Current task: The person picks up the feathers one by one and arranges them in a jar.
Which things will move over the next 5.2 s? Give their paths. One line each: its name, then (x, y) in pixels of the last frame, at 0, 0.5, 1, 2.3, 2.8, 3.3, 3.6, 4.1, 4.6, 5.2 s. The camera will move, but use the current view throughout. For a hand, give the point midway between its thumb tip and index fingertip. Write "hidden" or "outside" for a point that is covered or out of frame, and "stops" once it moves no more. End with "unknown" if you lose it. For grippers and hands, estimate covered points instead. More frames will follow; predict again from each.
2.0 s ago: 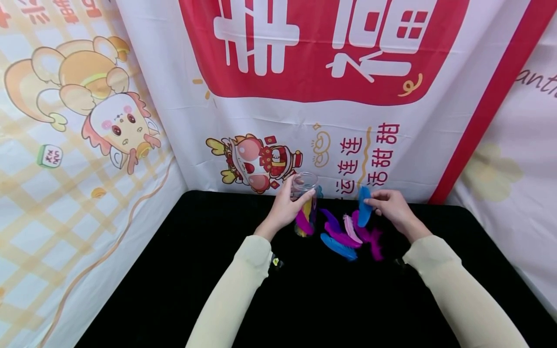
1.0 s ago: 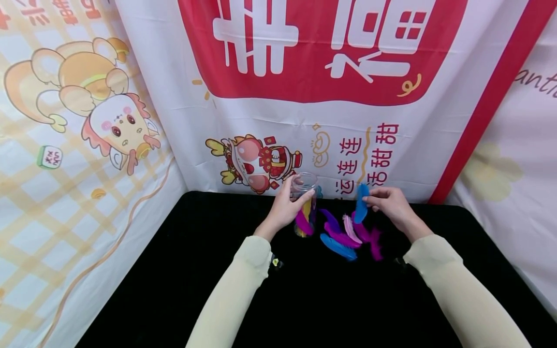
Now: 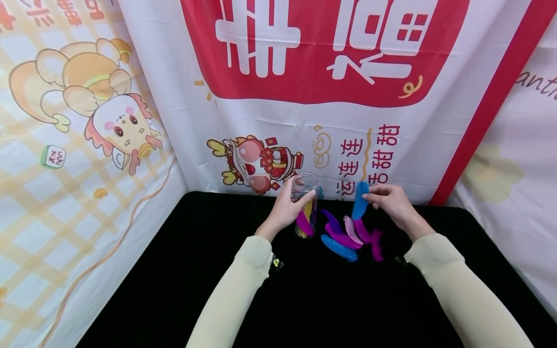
blue feather: (360, 200) (359, 198) (359, 198) (355, 194) (354, 192) (352, 189) (351, 188) (349, 185) (348, 182) (347, 180)
right hand: (359, 194) (359, 192) (359, 191) (355, 187) (353, 185) (351, 182) (350, 182) (349, 179) (348, 177) (347, 174)

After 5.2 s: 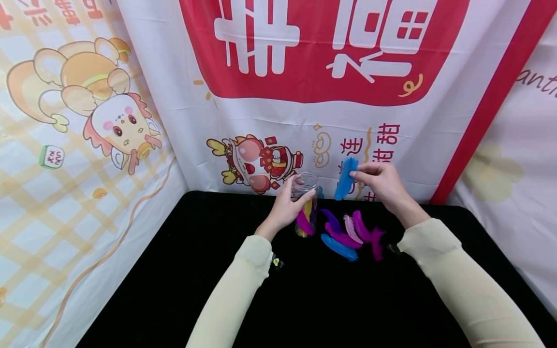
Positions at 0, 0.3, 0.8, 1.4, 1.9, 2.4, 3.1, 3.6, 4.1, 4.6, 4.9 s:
blue feather: (346, 179) (344, 177) (342, 174) (338, 172) (336, 168) (333, 165) (329, 161) (324, 164) (320, 169) (318, 165) (316, 168)
right hand: (346, 173) (344, 172) (342, 168) (339, 165) (337, 161) (334, 159) (330, 155) (324, 157) (321, 162) (319, 159) (316, 163)

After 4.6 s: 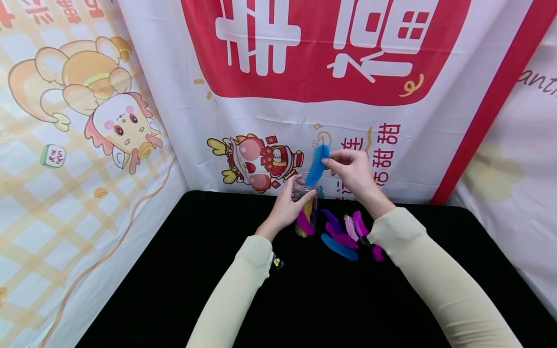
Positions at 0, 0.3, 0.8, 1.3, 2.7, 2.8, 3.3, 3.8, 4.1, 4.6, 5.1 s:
blue feather: (318, 165) (316, 169) (314, 176) (311, 174) (306, 190) (308, 221) stops
right hand: (319, 159) (317, 163) (315, 170) (311, 168) (304, 176) (304, 176) (306, 176) (311, 177) (316, 178) (328, 184) (339, 190)

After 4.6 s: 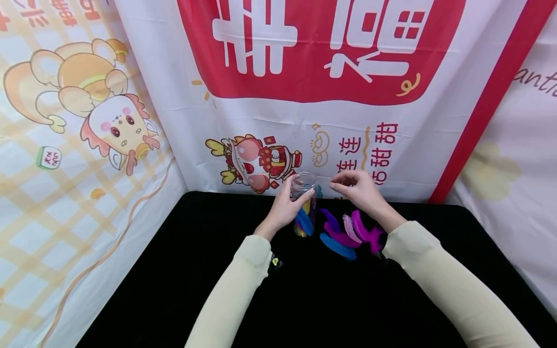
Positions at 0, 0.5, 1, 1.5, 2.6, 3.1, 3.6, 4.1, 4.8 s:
right hand: (325, 184) (336, 189) (342, 193) (347, 195) (362, 207) (367, 213) (371, 219) (374, 227) (375, 231)

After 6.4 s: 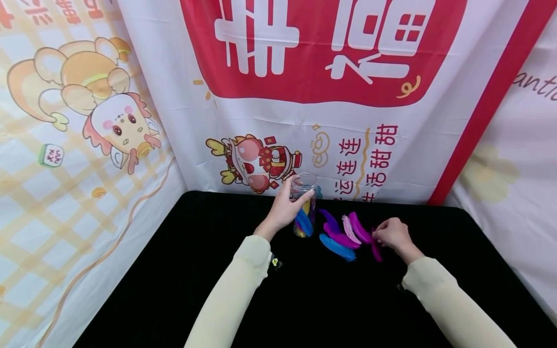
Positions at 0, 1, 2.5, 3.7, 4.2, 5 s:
right hand: (369, 235) (369, 226) (361, 229) (359, 235) (361, 230) (356, 238)

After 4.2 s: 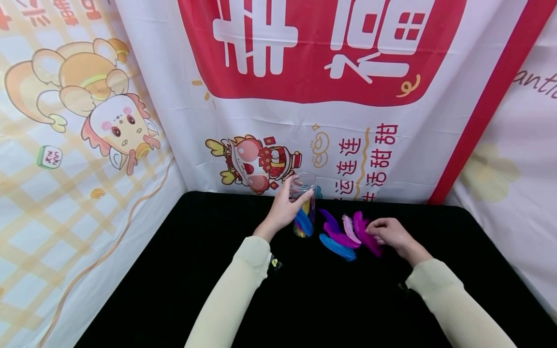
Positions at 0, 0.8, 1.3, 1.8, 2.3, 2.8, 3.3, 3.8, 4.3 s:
magenta feather: (370, 241) (366, 243) (363, 241) (362, 237) (361, 235) (363, 232) (363, 230) (362, 229) (361, 226)

